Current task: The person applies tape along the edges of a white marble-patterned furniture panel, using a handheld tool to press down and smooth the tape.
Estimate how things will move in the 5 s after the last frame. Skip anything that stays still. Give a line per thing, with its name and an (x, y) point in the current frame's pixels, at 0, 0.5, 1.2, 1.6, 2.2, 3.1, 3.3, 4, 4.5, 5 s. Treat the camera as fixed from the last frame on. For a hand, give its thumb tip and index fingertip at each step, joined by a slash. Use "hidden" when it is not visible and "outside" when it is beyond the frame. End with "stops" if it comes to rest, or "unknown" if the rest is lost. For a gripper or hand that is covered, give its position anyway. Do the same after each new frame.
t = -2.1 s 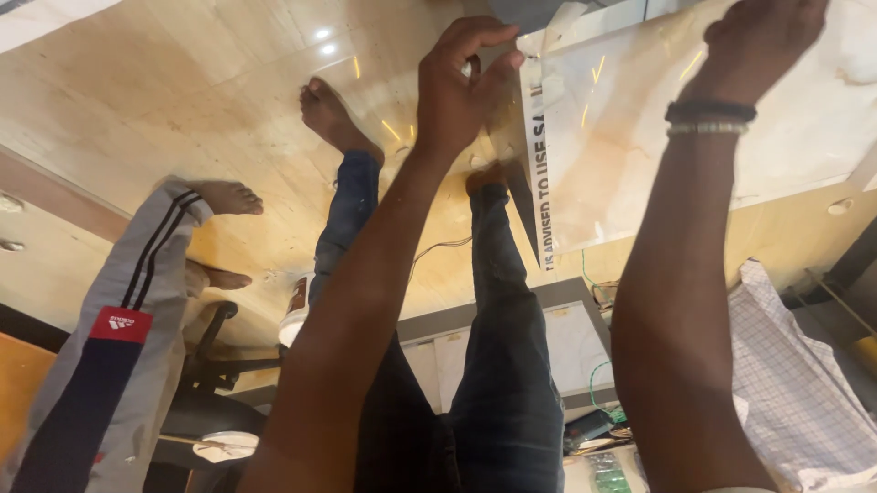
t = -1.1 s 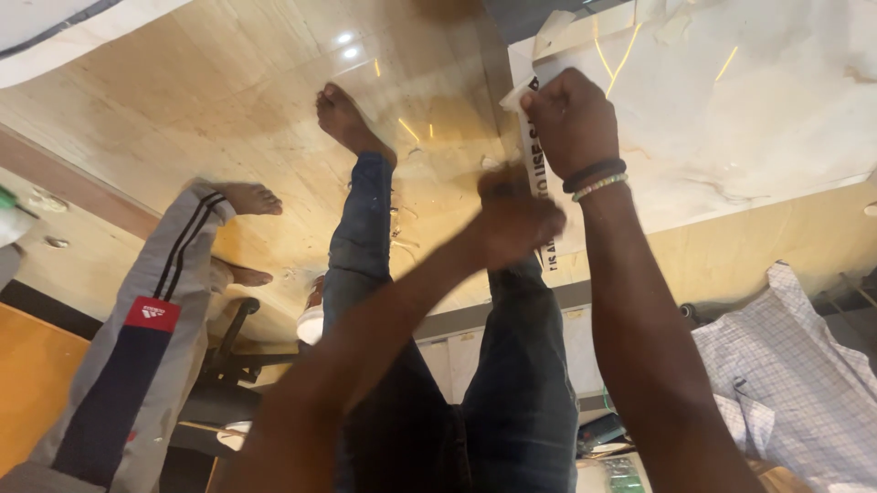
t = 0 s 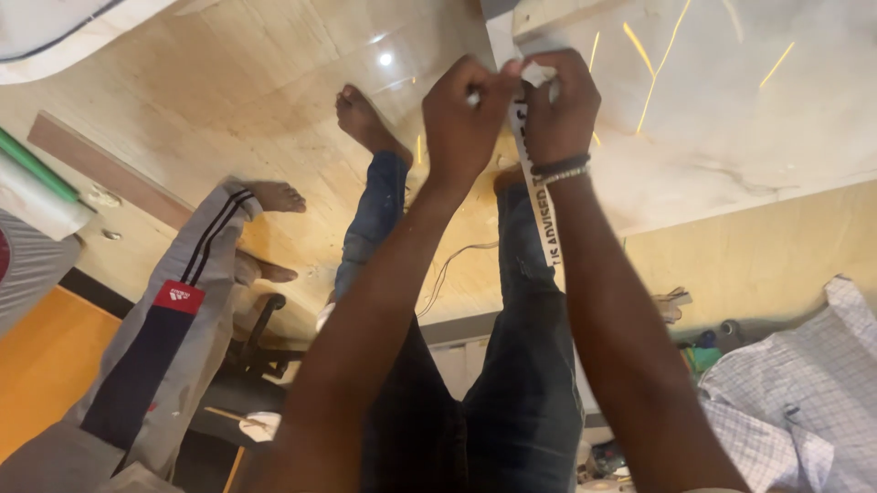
crumpled masking tape wad: (539, 75) (614, 114) (598, 111) (541, 116) (558, 100) (517, 121) (542, 118) (535, 123) (568, 119) (598, 117)
small crumpled masking tape wad: (473, 97) (480, 111) (486, 107) (503, 121) (447, 112) (466, 131) (434, 112) (439, 99) (447, 103) (456, 107)
left hand: (519, 80)/(494, 87) (524, 99)/(492, 68) (511, 92)/(508, 85) (529, 107)/(524, 96) (490, 105)/(466, 73) (492, 117)/(493, 110) (464, 90)/(460, 75) (457, 81)/(455, 74) (438, 77)/(447, 80) (489, 89)/(482, 81)
right hand: (552, 75)/(541, 67) (635, 95)/(639, 88) (615, 83)/(606, 84) (520, 101)/(523, 87) (572, 90)/(560, 81) (507, 113)/(501, 87) (563, 91)/(553, 88) (546, 97)/(543, 90) (543, 18)/(545, 5) (643, 93)/(619, 87)

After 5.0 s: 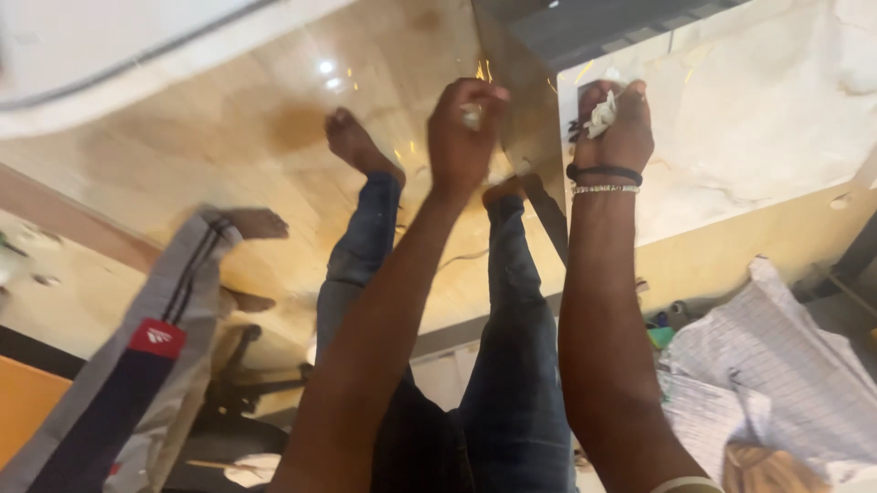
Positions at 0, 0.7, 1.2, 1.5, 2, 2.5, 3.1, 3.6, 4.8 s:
crumpled masking tape wad: (602, 112) (671, 190) (662, 149) (657, 136) (643, 148) (661, 126) (656, 135) (630, 146) (721, 97)
small crumpled masking tape wad: (473, 116) (629, 82) (574, 35) (593, 51) (670, 137) (642, 62) (657, 59) (670, 56) (688, 77)
left hand: (506, 96)/(497, 89) (648, 109)/(649, 75) (593, 36)/(578, 36) (594, 65)/(598, 60) (687, 136)/(687, 126) (658, 101)/(653, 66) (639, 91)/(630, 85) (677, 95)/(686, 57) (718, 70)/(705, 69)
right hand: (644, 87)/(620, 82) (677, 179)/(672, 180) (667, 137)/(671, 136) (661, 127)/(662, 126) (656, 129)/(642, 125) (663, 108)/(669, 94) (649, 118)/(672, 111) (633, 144)/(638, 134) (696, 96)/(710, 91)

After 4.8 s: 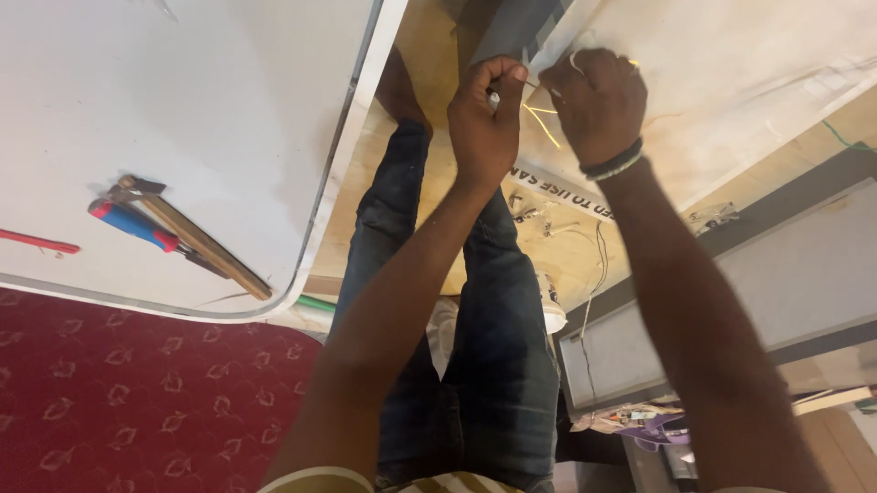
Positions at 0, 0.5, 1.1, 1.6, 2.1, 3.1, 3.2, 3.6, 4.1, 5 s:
crumpled masking tape wad: (578, 63) (573, 67) (630, 84) (672, 88) (615, 62) (655, 52) (632, 55) (621, 42) (755, 30) (757, 19)
small crumpled masking tape wad: (493, 100) (485, 124) hidden hidden hidden (552, 14) (549, 14) hidden hidden hidden
left hand: (519, 70)/(518, 69) (511, 94)/(507, 91) (566, 25)/(544, 1) (593, 16)/(576, 17) (578, 20)/(563, 14) (576, 19)/(566, 15) (572, 19)/(561, 12) (546, 5)/(539, 7) (595, 8)/outside outside
right hand: (550, 81)/(548, 77) (549, 55)/(547, 63) (614, 78)/(621, 75) (653, 72)/(645, 60) (600, 44)/(606, 43) (631, 31)/(633, 32) (615, 31)/(618, 29) (599, 29)/(599, 35) (742, 23)/(747, 20) (754, 18)/(764, 0)

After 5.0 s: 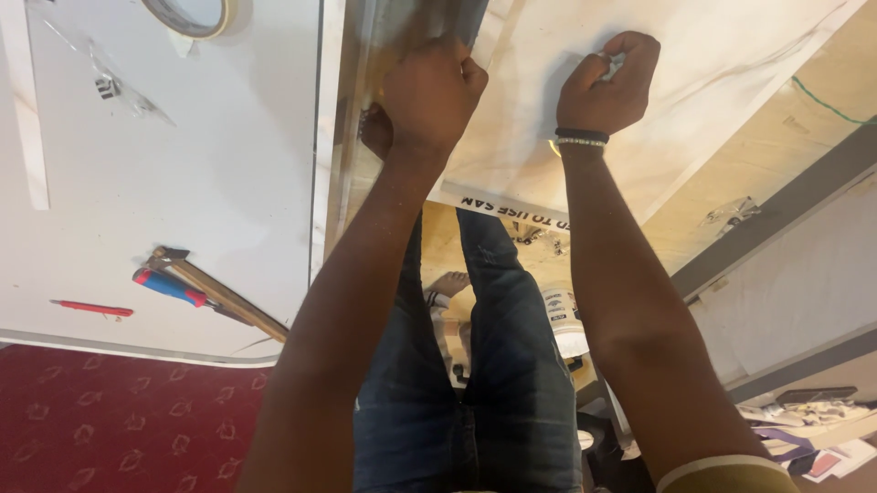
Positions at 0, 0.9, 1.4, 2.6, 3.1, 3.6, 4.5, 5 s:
white marble-patterned furniture panel: (644, 82) (644, 82) (644, 82) (644, 82) (644, 82) outside outside (719, 5)
crumpled masking tape wad: (612, 64) (613, 79) (608, 74) (672, 179) (769, 208) hidden hidden hidden
left hand: (466, 65)/(459, 65) outside outside (632, 156)/(642, 149) (766, 228)/(756, 194) (564, 117)/(560, 136) (582, 123)/(571, 141) (597, 108)/(576, 122)
right hand: (611, 63)/(612, 49) (609, 75)/(609, 62) (605, 73)/(606, 61) (722, 152)/(706, 138) (758, 201)/(772, 191) outside outside unknown

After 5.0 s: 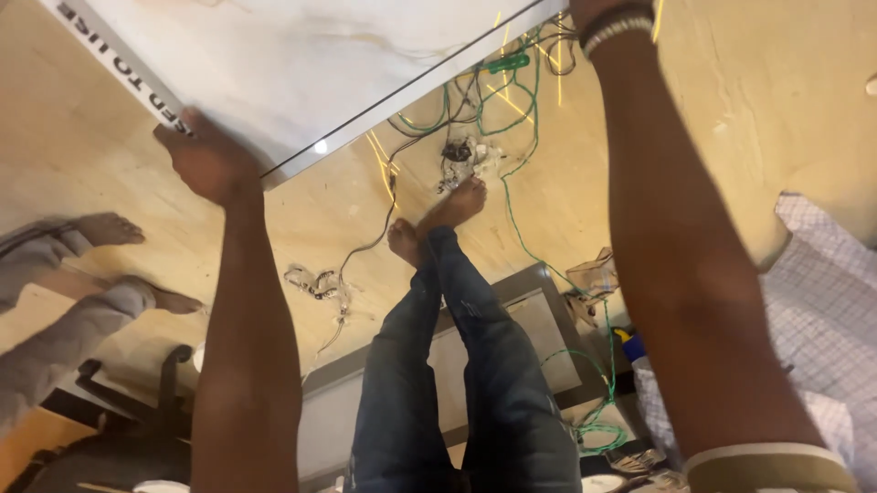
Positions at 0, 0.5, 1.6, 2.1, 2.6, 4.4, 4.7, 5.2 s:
white marble-patterned furniture panel: (302, 48) (219, 92) stops

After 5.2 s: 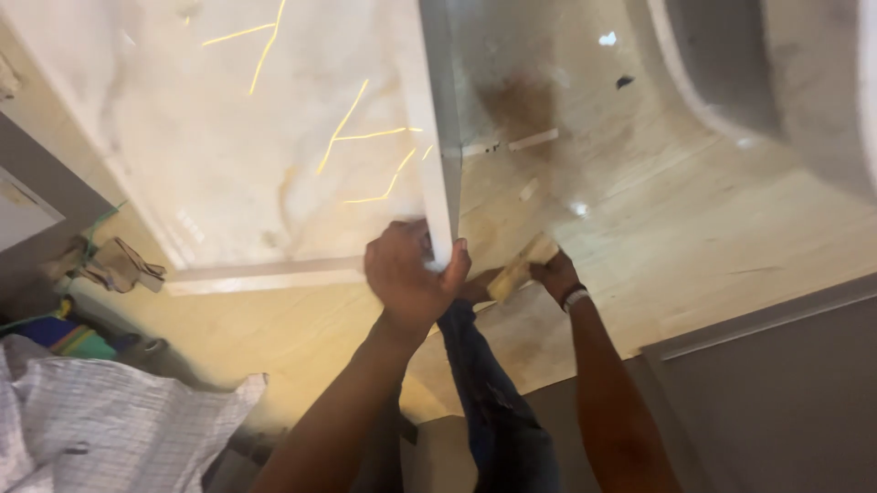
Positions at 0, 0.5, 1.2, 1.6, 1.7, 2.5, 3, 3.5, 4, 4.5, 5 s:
hand plane with red knob: (522, 267) (613, 259) (466, 230) (425, 220) (401, 222) outside outside outside (386, 165) (377, 115) outside
left hand: (463, 245)/(432, 234) (464, 274)/(455, 242) (363, 219)/(337, 212) (343, 238)/(329, 213) unknown
right hand: (529, 266)/(536, 253) (638, 260)/(584, 226) (494, 256)/(479, 227) (437, 236)/(440, 216) (413, 228)/(428, 227) outside/(420, 3) outside outside (398, 145)/(411, 155) (398, 97)/(412, 98) outside

